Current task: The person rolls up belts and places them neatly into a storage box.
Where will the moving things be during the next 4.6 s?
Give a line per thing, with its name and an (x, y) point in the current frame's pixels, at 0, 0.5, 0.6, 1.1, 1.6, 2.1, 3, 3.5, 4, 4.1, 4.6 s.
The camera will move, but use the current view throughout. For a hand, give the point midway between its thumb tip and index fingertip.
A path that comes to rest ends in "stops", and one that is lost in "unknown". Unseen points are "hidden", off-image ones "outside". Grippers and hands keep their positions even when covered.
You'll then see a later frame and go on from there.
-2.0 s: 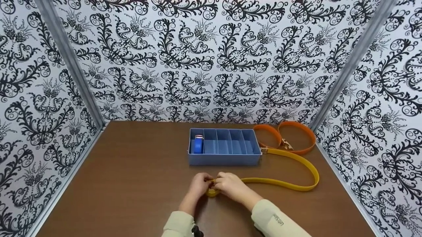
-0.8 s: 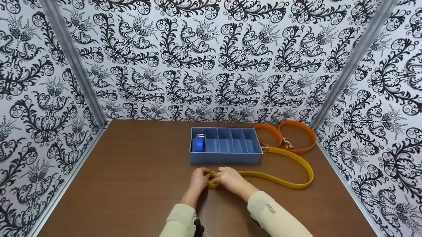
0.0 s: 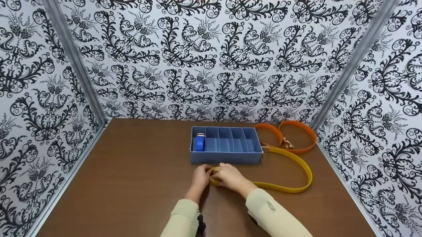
yellow belt: (258, 185) (247, 172) (245, 172) (250, 181) (216, 181) stops

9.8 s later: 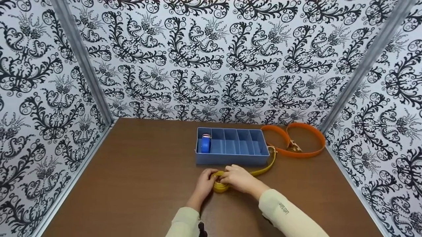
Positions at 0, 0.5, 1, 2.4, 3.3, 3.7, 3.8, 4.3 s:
right hand: (223, 184) (221, 188) (224, 188) (223, 192) stops

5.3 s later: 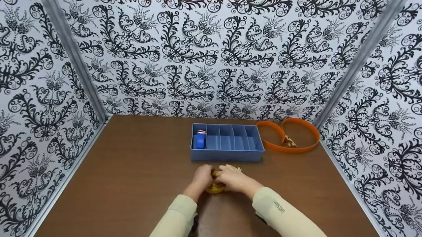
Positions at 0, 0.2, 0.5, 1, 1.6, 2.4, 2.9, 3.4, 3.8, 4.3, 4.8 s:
yellow belt: (215, 182) (213, 183) (213, 182) (213, 181) (212, 183) (211, 183) (210, 181) (208, 174) (209, 154) (213, 138) (214, 134)
left hand: (214, 177) (214, 175) (213, 176) (212, 176) (214, 176) (209, 181) (208, 185) (204, 178) (206, 163) (214, 148) (216, 142)
right hand: (220, 189) (218, 188) (219, 188) (218, 191) (216, 194) (214, 193) (214, 188) (215, 171) (230, 154) (231, 157) (231, 158)

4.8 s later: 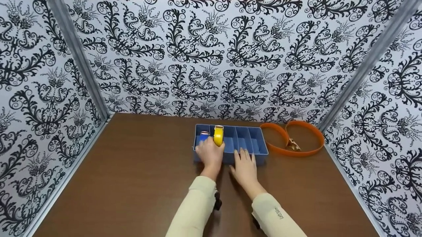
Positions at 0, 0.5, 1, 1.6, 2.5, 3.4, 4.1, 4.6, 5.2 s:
orange belt: (297, 143) (297, 143) (297, 143) (297, 143) (297, 143) (297, 143) (296, 152) (301, 165) (296, 176)
left hand: (220, 144) (219, 145) (220, 147) (220, 148) (215, 150) (215, 164) (217, 165) (221, 170) (237, 188)

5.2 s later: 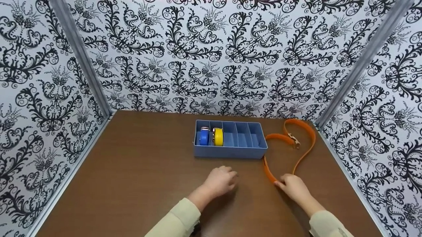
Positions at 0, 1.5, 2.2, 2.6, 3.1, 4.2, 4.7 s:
orange belt: (295, 169) (268, 172) (266, 174) (265, 170) (265, 165) stops
left hand: (237, 181) (235, 191) (197, 185) (187, 181) (172, 172) (173, 166) (178, 169)
right hand: (279, 187) (256, 201) (255, 196) (254, 186) (251, 179) stops

